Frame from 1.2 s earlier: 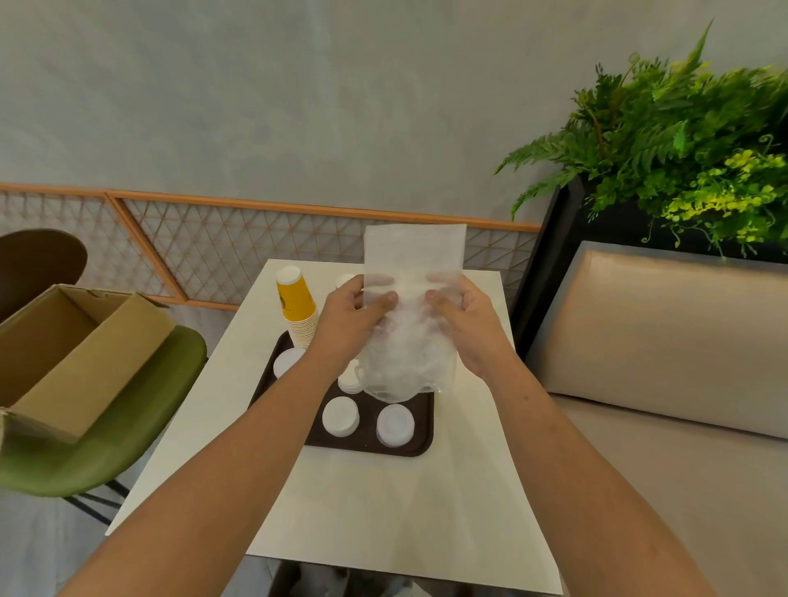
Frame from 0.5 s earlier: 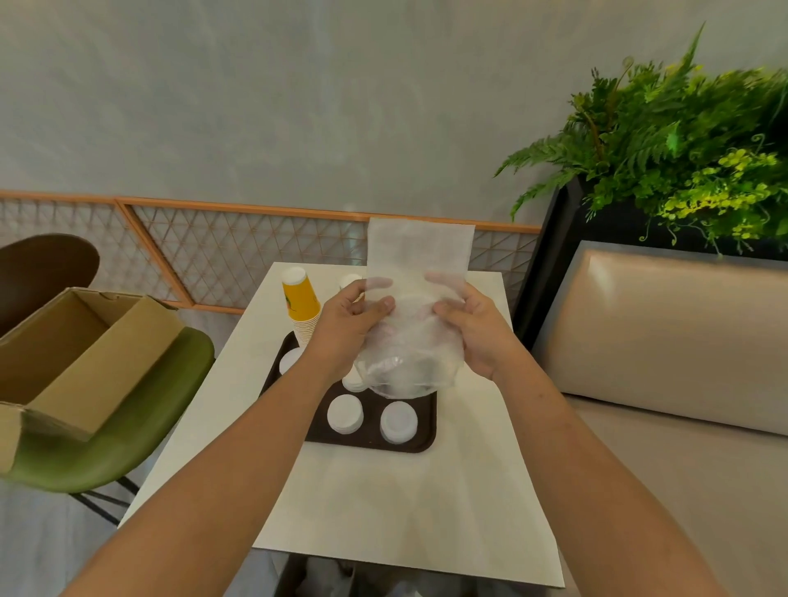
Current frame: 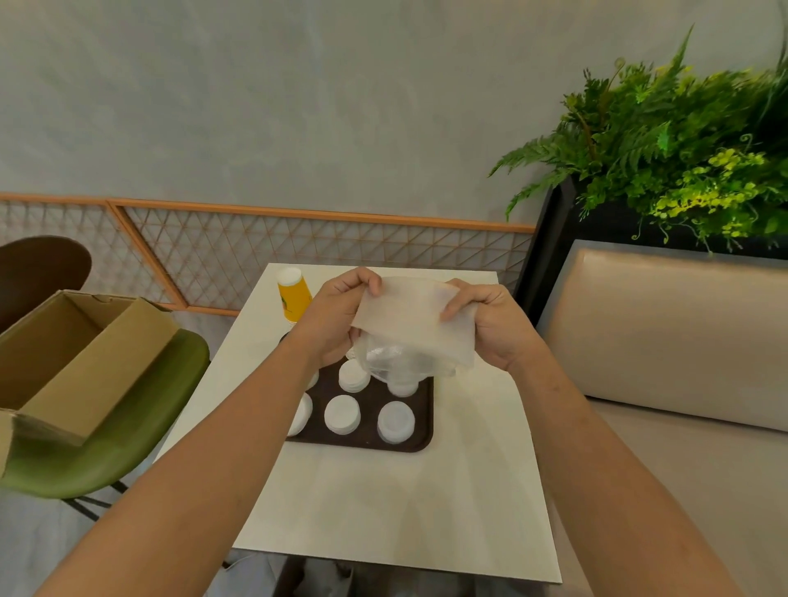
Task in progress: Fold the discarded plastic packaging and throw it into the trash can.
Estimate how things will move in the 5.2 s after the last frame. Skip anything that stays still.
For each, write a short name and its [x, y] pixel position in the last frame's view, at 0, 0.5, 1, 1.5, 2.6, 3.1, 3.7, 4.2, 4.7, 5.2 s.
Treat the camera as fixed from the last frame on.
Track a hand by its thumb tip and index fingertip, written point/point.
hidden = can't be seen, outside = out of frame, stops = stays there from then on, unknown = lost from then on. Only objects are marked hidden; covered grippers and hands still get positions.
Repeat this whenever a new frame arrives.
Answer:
translucent plastic bag: [414, 322] [422, 306] [425, 301] [419, 304] [390, 314] [424, 290] [422, 312] [414, 294] [430, 306] [421, 302]
left hand: [375, 293]/[379, 295] [397, 275]/[400, 277] [408, 277]/[392, 275] [387, 256]/[391, 285] [402, 250]/[380, 273] [422, 277]/[421, 291] [393, 319]/[414, 305] [404, 253]/[401, 276] [434, 259]/[414, 272] [433, 256]/[413, 278]
right hand: [444, 323]/[440, 318] [467, 299]/[444, 273] [449, 277]/[451, 272] [436, 287]/[455, 265] [468, 278]/[448, 284] [444, 283]/[432, 291] [444, 310]/[442, 299] [467, 298]/[433, 301] [433, 283]/[411, 295] [414, 297]/[418, 325]

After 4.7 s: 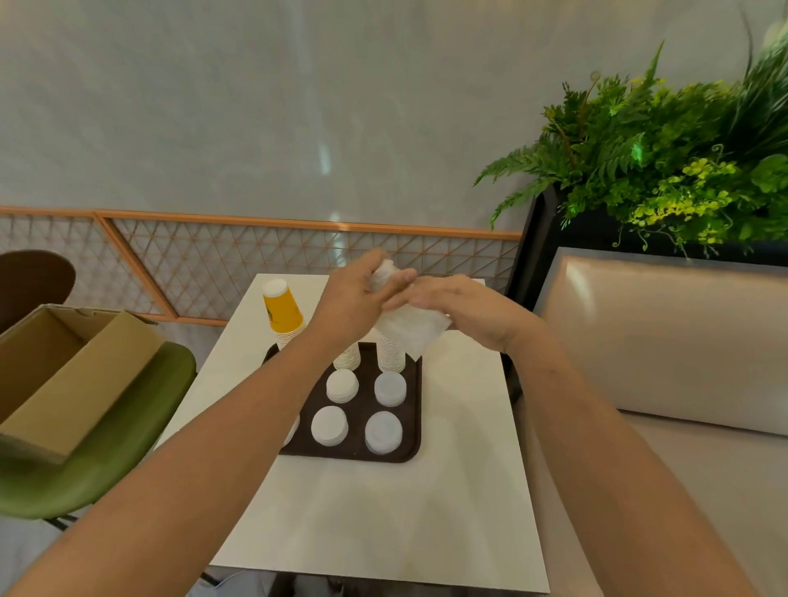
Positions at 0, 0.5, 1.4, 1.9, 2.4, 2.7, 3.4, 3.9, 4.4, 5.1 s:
translucent plastic bag: [408, 318] [399, 314] [396, 320] [397, 312] [408, 323] [418, 313] [370, 373] [243, 495] outside outside
left hand: [412, 271]/[392, 284] [410, 268]/[391, 291] [399, 274]/[385, 295] [399, 300]/[398, 297] [404, 281]/[397, 300] [398, 278]/[394, 301] [337, 358]/[340, 372] [195, 519]/[169, 507] outside outside
right hand: [409, 296]/[389, 307] [391, 310]/[396, 337] [410, 324]/[415, 351] [414, 318]/[421, 343] [420, 327]/[427, 349] [440, 284]/[437, 296] [406, 350]/[403, 366] [294, 472]/[291, 488] outside outside

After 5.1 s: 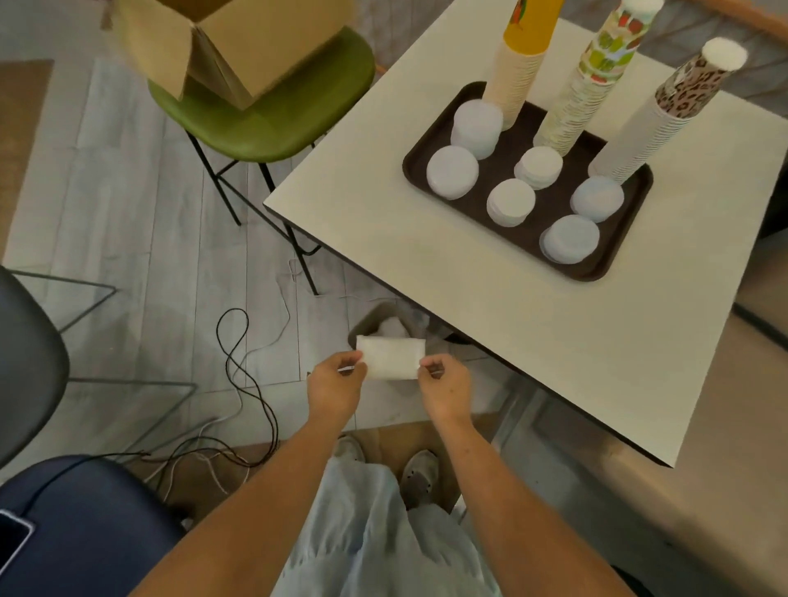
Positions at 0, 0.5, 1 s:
translucent plastic bag: [390, 357] [381, 349] [381, 344]
left hand: [359, 361]/[357, 352] [368, 352]/[362, 348] [379, 361]/[368, 351]
right hand: [424, 371]/[422, 365] [403, 357]/[401, 353] [394, 359]/[394, 357]

